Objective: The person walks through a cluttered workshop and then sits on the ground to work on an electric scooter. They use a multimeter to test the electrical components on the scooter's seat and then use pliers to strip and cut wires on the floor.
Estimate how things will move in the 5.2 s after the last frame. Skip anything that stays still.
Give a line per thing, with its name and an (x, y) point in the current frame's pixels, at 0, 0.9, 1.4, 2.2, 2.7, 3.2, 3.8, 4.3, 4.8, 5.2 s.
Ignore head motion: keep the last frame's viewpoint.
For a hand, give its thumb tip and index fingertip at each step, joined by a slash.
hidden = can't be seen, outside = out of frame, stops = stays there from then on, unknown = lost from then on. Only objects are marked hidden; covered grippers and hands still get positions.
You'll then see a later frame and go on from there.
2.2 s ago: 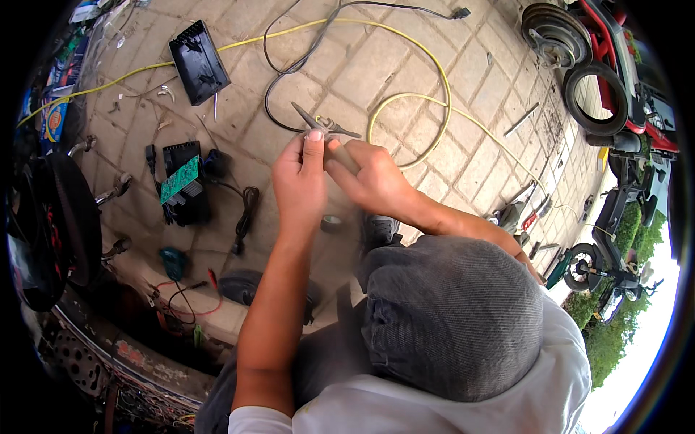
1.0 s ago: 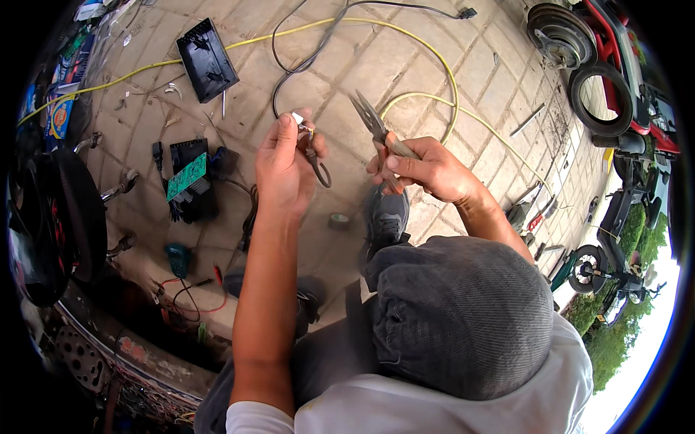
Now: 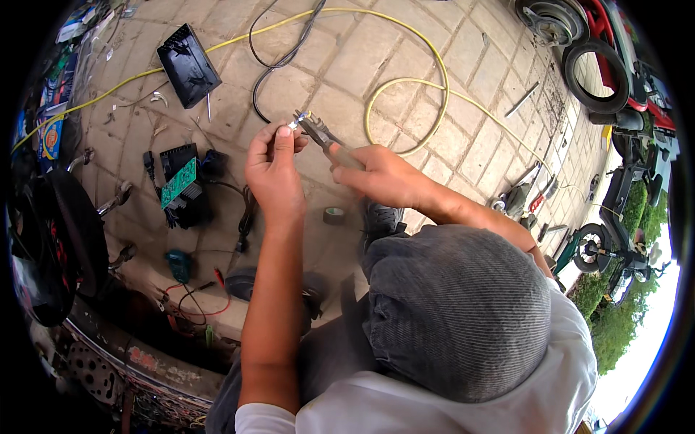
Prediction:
needle-nose pliers: (328, 143) (323, 134) (321, 148) (346, 119) (355, 132) (372, 106) (358, 125) (356, 157) (333, 129) (332, 128)
small white wire connector: (292, 125) (302, 127) (312, 142) (146, 93) hidden hidden hidden hidden hidden hidden
left hand: (283, 128)/(287, 123) (299, 127)/(310, 131) (307, 144)/(309, 163) (157, 90)/(163, 90) (330, 124)/(337, 119) (329, 127)/(328, 126) (299, 120)/(297, 119) (291, 120)/(298, 118) (317, 129)/(314, 129) (317, 129)/(313, 133)
right hand: (338, 175)/(353, 185) (327, 160)/(343, 156) (330, 174)/(331, 166) (349, 133)/(351, 157) (388, 140)/(356, 172) (412, 123)/(382, 159) (373, 143)/(377, 136) (363, 176)/(370, 185) (342, 154)/(350, 156) (337, 156)/(351, 153)

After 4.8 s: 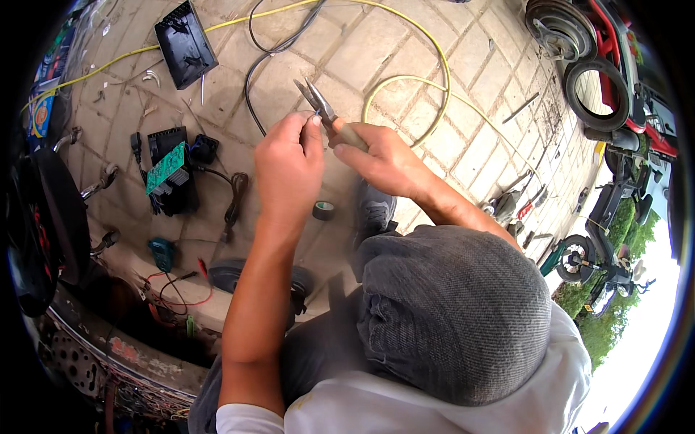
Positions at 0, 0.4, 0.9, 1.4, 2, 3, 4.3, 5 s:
left hand: (315, 120)/(311, 120) (315, 121)/(310, 124) (315, 121)/(311, 129) (311, 120)/(314, 131) (312, 120)/(322, 130) (321, 121)/(316, 139) (337, 127)/(317, 142) (339, 131)/(331, 135)
right hand: (339, 148)/(346, 150) (334, 150)/(347, 148) (331, 145)/(351, 147) (332, 151)/(337, 139) (332, 148)/(348, 153) (329, 148)/(350, 147) (328, 150)/(345, 153) (329, 152)/(343, 156)

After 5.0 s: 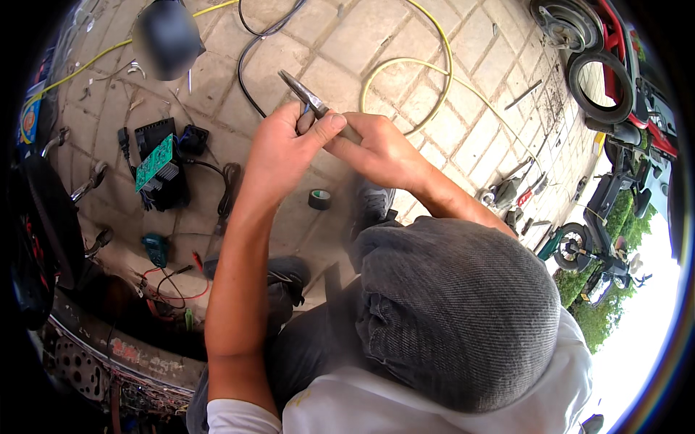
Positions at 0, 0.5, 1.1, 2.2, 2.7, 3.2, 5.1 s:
needle-nose pliers: (320, 109) (323, 111) (320, 110) (340, 96) (341, 121) (343, 126) (324, 112)
left hand: (336, 119)/(327, 123) (335, 120)/(325, 125) (336, 118)/(328, 117) (375, 136)/(338, 157) (299, 98)/(300, 84) (291, 95)/(294, 88) (336, 119)/(319, 132)
right hand: (325, 141)/(340, 144) (326, 137)/(340, 138) (325, 139)/(330, 133) (335, 112)/(345, 128) (340, 146)/(340, 142) (341, 147)/(349, 144) (326, 141)/(328, 139)

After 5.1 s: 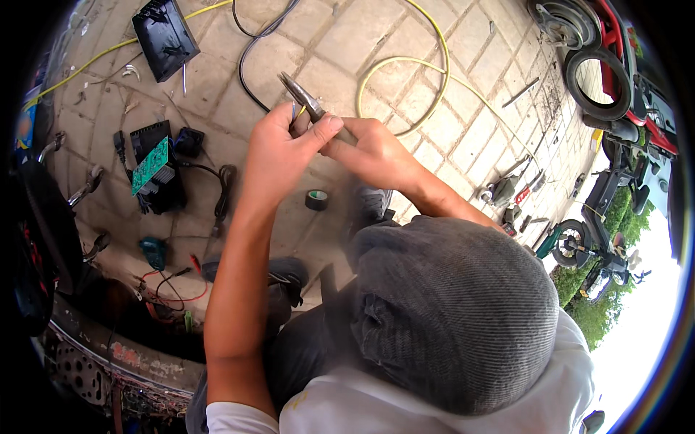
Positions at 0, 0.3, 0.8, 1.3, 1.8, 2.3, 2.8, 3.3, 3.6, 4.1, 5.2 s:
needle-nose pliers: (319, 113) (316, 115) (319, 115) (322, 113) (320, 113) (316, 113) (335, 128) (325, 122) (389, 110) (336, 122) (317, 120)
left hand: (332, 119)/(314, 132) (327, 121)/(313, 129) (331, 121)/(303, 139) (335, 121)/(308, 137) (335, 119)/(319, 127) (331, 118)/(317, 128) (303, 114)/(303, 136) (302, 117)/(300, 137) (208, 104)/(212, 132) (291, 113)/(300, 108) (299, 120)/(288, 111)
right hand: (321, 142)/(323, 139) (318, 142)/(328, 139) (322, 140)/(331, 133) (324, 135)/(335, 136) (323, 140)/(330, 136) (319, 132)/(335, 133) (333, 145)/(342, 168) (326, 150)/(341, 161) (376, 131)/(379, 149) (344, 154)/(339, 144) (322, 151)/(337, 159)

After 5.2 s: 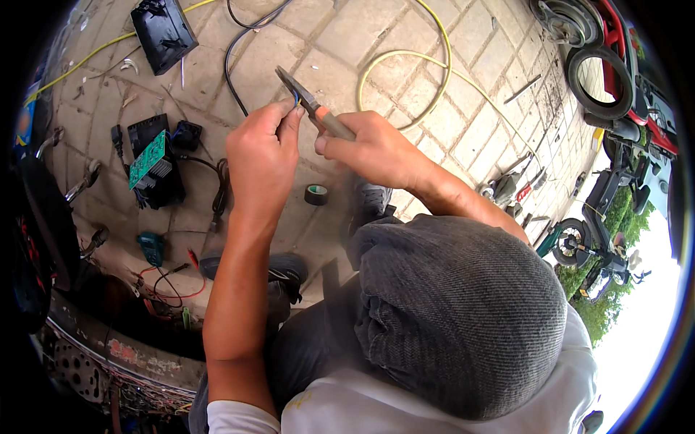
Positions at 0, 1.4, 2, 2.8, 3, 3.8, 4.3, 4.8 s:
needle-nose pliers: (318, 112) (360, 84) (324, 105) (313, 105) (312, 105) (344, 96) (273, 175) (201, 186)
long black power cable: (248, 29) (252, 30) (247, 26) (245, 28) (243, 29) (247, 34) (232, 54) (232, 54)
left hand: (299, 110)/(288, 101) (298, 109)/(294, 112) (283, 97)/(281, 97) (289, 101)/(286, 100) (290, 103)/(287, 105) (260, 115)/(261, 106) (161, 220)/(156, 213) (164, 202)/(154, 201)
right hand: (323, 143)/(338, 152) (350, 114)/(343, 123) (335, 137)/(340, 133) (320, 136)/(335, 140) (315, 133)/(338, 134) (352, 104)/(346, 125) (291, 195)/(313, 181) (206, 206)/(225, 195)

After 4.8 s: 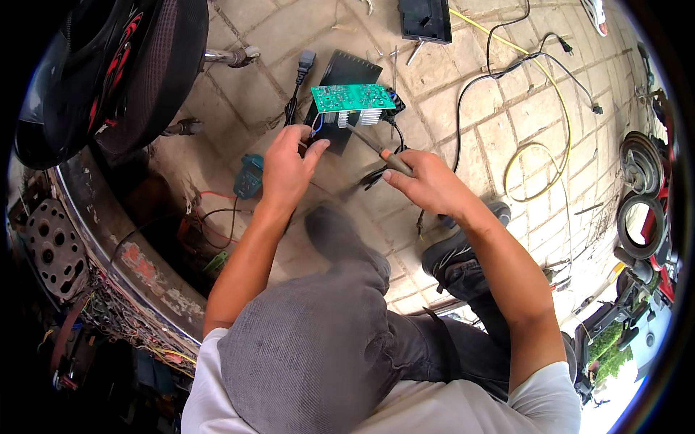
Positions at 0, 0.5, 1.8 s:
needle-nose pliers: (386, 155) (367, 159) (340, 142)
right hand: (388, 176)/(398, 176) (371, 178)/(387, 181) (338, 163)/(350, 171)

